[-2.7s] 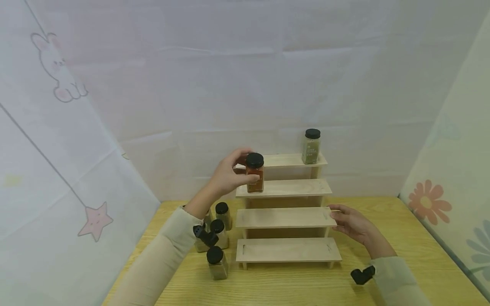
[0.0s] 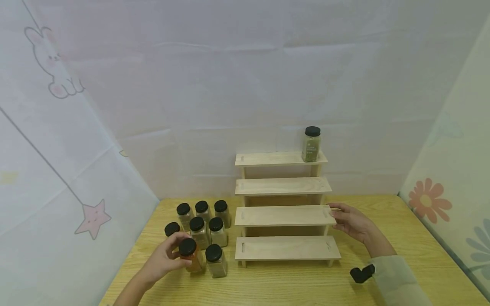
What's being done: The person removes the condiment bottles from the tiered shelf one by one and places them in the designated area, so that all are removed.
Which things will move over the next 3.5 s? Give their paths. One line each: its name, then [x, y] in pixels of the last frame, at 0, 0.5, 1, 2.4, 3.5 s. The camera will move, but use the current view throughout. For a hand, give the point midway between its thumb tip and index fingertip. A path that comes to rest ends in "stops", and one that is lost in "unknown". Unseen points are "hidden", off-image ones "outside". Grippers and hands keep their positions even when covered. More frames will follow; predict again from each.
left hand: [184, 248] [185, 252] [186, 254] [223, 193] [271, 151]

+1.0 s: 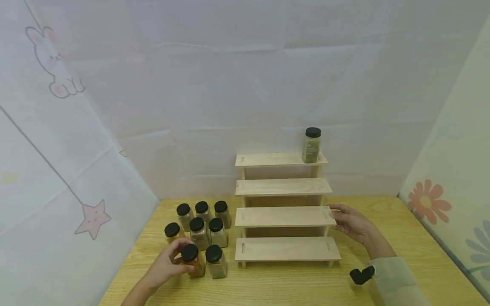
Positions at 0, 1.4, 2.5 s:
left hand: [186, 254] [224, 194] [272, 152]

